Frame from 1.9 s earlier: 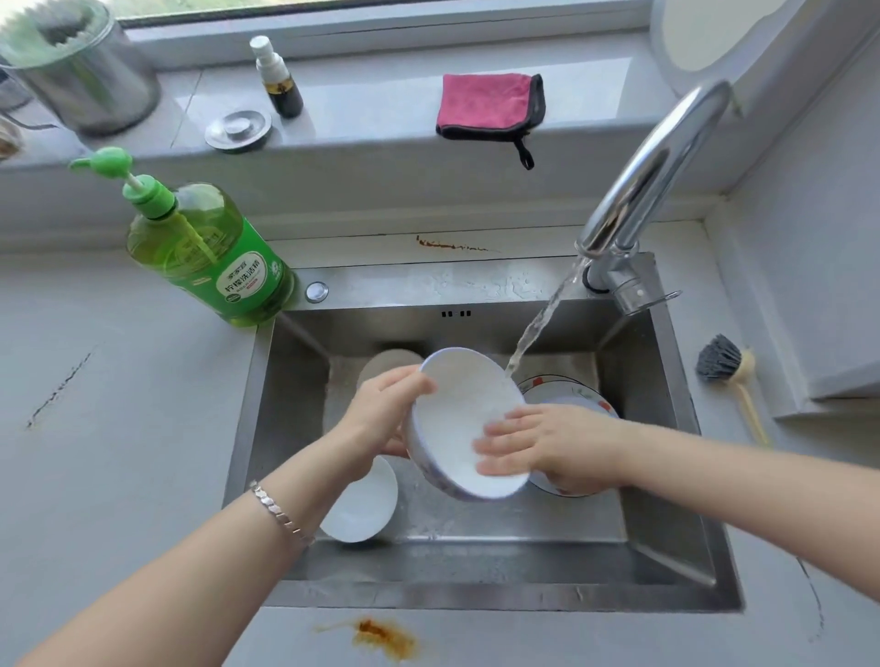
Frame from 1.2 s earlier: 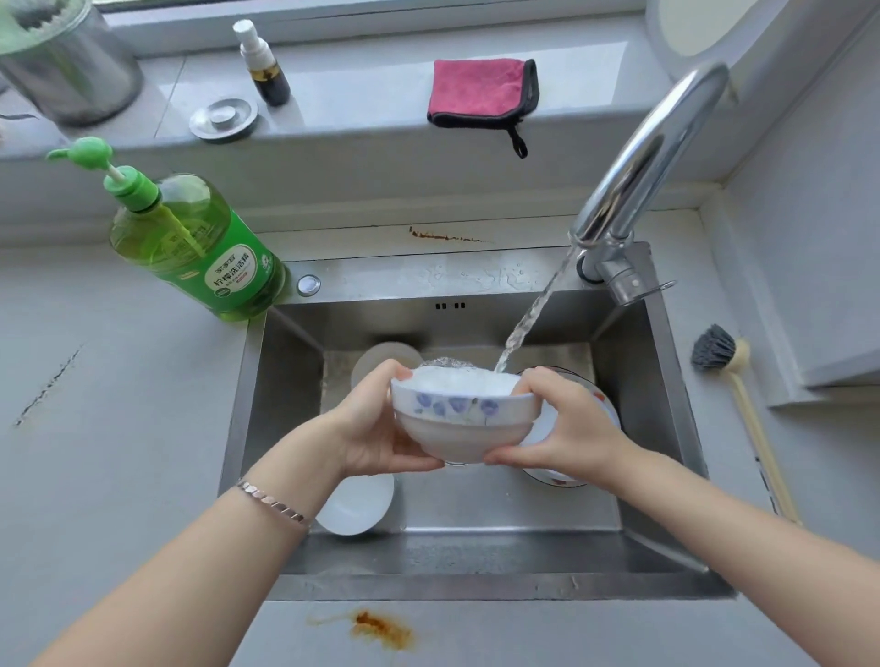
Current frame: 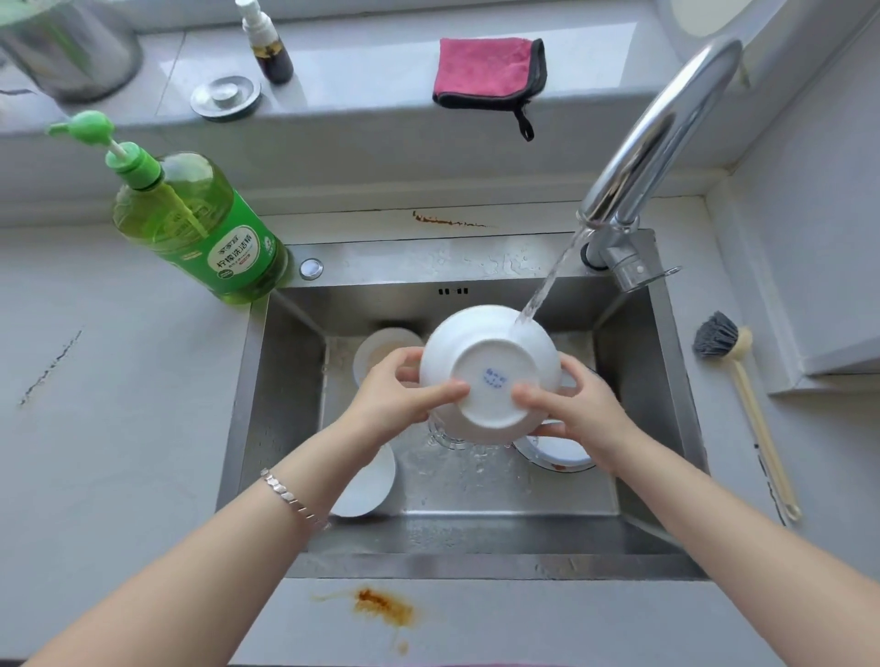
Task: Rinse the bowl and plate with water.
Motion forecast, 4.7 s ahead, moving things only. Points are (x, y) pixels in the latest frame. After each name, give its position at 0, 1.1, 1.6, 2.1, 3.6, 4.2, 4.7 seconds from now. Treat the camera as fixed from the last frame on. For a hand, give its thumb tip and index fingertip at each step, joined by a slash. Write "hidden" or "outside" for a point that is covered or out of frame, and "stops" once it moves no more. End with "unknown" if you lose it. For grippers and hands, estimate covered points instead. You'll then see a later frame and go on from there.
white bowl with blue flowers: (490, 374) (471, 383) (501, 357) (484, 459) (357, 482) stops
white bowl with blue flowers: (385, 353) (385, 353) (385, 353) (385, 353) (394, 366) (349, 365) (341, 338)
left hand: (473, 386)/(439, 352) (436, 378)/(450, 380) (430, 340)/(439, 329) (322, 477)/(332, 469) (291, 443)/(297, 435) (336, 368)/(326, 364) (353, 365)/(321, 312)
right hand: (508, 396)/(524, 359) (495, 434)/(494, 351) (556, 381)/(543, 335) (476, 466)/(475, 403) (408, 387)/(425, 381) (373, 400)/(366, 402) (451, 431)/(441, 424)

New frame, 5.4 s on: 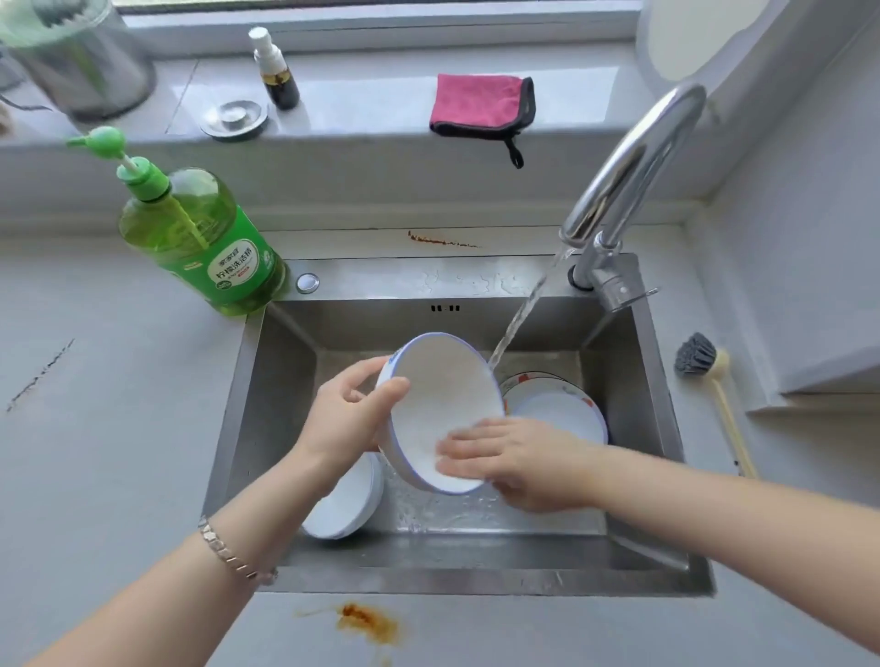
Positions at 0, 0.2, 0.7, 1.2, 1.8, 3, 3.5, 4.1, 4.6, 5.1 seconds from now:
white bowl with blue flowers: (440, 413) (468, 425) (452, 375) (442, 392) (482, 371) (483, 398) (497, 345) (465, 364) (408, 359) (324, 467)
left hand: (405, 387)/(412, 359) (427, 387)/(445, 377) (413, 346)/(424, 332) (407, 364)/(420, 391) (439, 344)/(438, 333) (452, 354)/(460, 378) (461, 375)/(454, 303) (437, 367)/(429, 319) (409, 399)/(404, 311) (276, 475)/(290, 441)
right hand: (511, 488)/(445, 468) (509, 394)/(453, 394) (452, 486)/(417, 414) (456, 439)/(459, 398) (487, 371)/(515, 333) (500, 431)/(525, 364) (451, 465)/(434, 372) (617, 309)/(641, 277) (529, 412)/(543, 364) (367, 468)/(383, 444)

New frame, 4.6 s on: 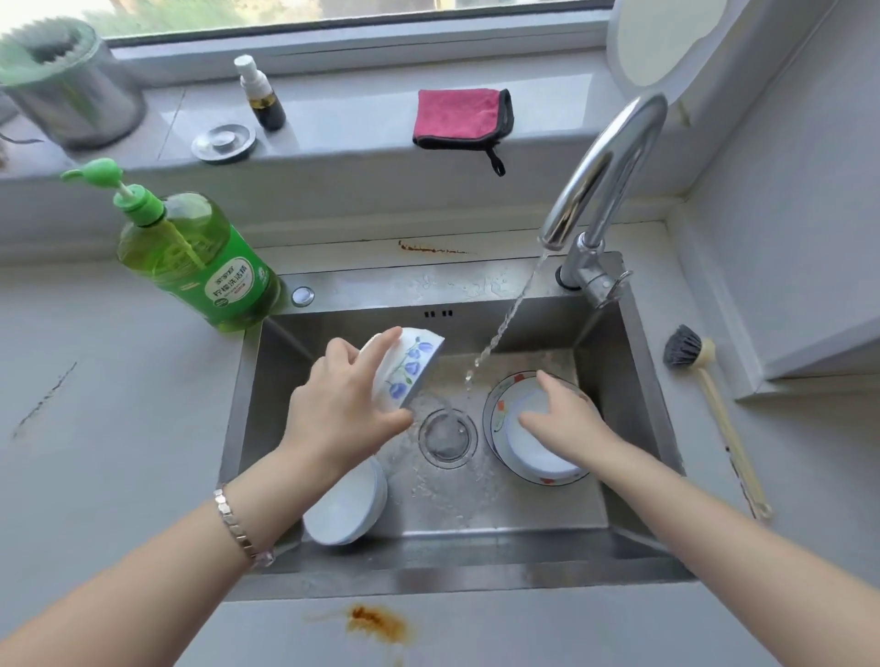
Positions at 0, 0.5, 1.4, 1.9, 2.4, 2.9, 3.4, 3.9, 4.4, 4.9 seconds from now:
white bowl with blue flowers: (345, 502) hidden hidden hidden hidden (299, 273) (247, 221) (182, 270) (153, 347) (139, 381)
white bowl with blue flowers: (401, 366) (329, 475) (337, 490) (343, 489) (352, 478) (313, 351) (300, 343) (233, 394) (146, 418) (117, 346)
plain white bowl: hidden hidden hidden hidden hidden (326, 237) (271, 108) (220, 236) (184, 340) (166, 392)
left hand: (405, 404)/(395, 320) (280, 486)/(291, 452) (290, 514)/(286, 482) (305, 501)/(311, 472) (307, 496)/(318, 450) (256, 374)/(209, 285) (185, 375)/outside (143, 457)/(47, 339) (77, 448)/(103, 397) (66, 378)/(47, 354)
right hand: (522, 412)/(534, 364) (368, 475)/(383, 451) (371, 478)/(369, 454) (382, 491)/(374, 454) (384, 496)/(373, 452) (377, 365)/(379, 270) (390, 341)/(383, 122) (314, 412)/(281, 269) (182, 440)/(166, 405) (133, 354)/(180, 356)

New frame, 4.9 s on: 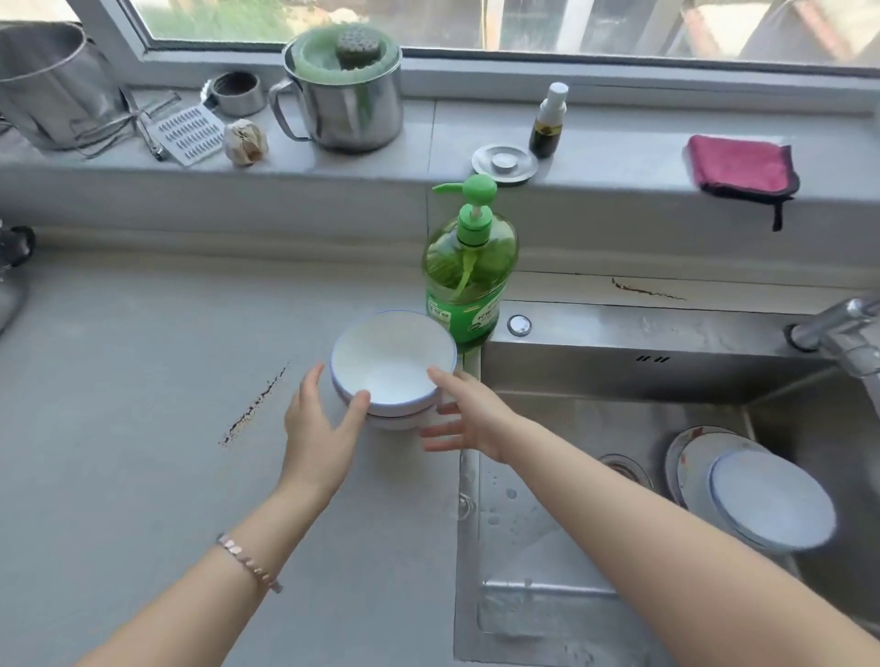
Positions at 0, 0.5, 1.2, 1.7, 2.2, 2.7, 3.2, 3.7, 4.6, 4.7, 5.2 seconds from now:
pair of stacked blue-rimmed bowls: (773, 499) (773, 499) (770, 505) (831, 431) (802, 392) (592, 456) (423, 492) (395, 469) hidden hidden hidden
stacked plates with orange flowers: (701, 470) (701, 470) (701, 470) (701, 470) (701, 470) (701, 470) (701, 470) (701, 470) (756, 490) (755, 489) (778, 473)
left hand: (361, 393)/(326, 363) (644, 525)/(657, 518) (727, 509)/(709, 492) (763, 450)/(789, 407) (729, 447)/(721, 402) (531, 505)/(526, 452) (360, 523)/(363, 491) (409, 511)/(398, 471) (692, 512)/(700, 515) (688, 515)/(695, 517) (676, 498)/(684, 499)
right hand: (423, 374)/(435, 378) (772, 537)/(769, 544) (815, 539)/(787, 496) outside outside (674, 468)/(646, 382) (486, 516)/(455, 491) (467, 484)/(476, 468) (764, 529)/(759, 527) (766, 529)/(758, 523) (800, 512)/(779, 497)

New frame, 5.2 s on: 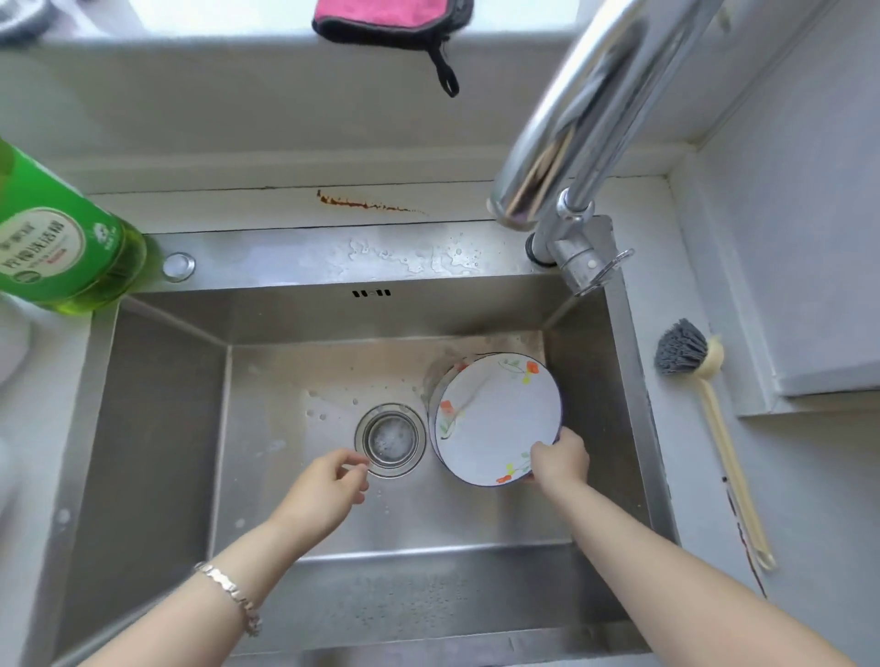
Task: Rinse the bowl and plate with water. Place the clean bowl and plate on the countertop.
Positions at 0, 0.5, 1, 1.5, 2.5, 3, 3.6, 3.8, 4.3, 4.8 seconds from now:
stacked plates with orange flowers: (496, 418) (479, 454) (151, 437) outside outside outside outside stops
green dish soap pump bottle: (55, 241) (55, 241) (55, 241) (55, 241) (55, 241) (55, 241) (76, 209) (102, 220) (124, 249) (395, 472)
long-handled dish brush: (718, 426) (718, 426) (718, 426) (718, 426) (718, 426) (718, 426) (718, 426) (718, 426) (718, 426) (755, 428)
left hand: (359, 466)/(372, 466) (325, 478)/(324, 452) outside outside outside outside outside outside outside (403, 504)/(401, 469)
right hand: (541, 454)/(533, 436) (553, 462)/(533, 460) (170, 493)/(49, 410) outside (35, 657)/(61, 628) outside/(9, 640) (124, 389)/(159, 380) (149, 338)/(179, 323) (283, 382)/(294, 369) (742, 439)/(723, 404)

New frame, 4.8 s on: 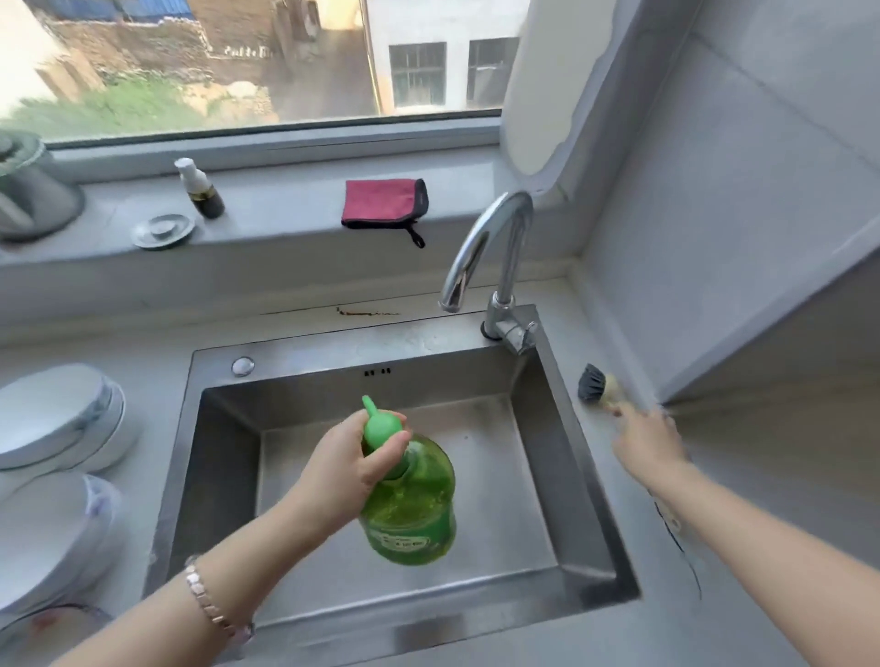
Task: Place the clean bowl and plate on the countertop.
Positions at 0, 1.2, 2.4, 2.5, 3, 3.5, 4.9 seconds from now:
green dish soap pump bottle: (406, 495) (549, 64) outside outside (163, 97) (219, 79) (226, 173)
long-handled dish brush: (626, 417) outside outside outside outside hidden hidden
pink cloth with black trim: (384, 201) (384, 201) (384, 201) (384, 201) (384, 201) (381, 203) (314, 317)
right hand: (629, 431)/(619, 412) outside outside outside (406, 85)/(394, 97) (383, 160)/(371, 174) (283, 333)/(280, 305)

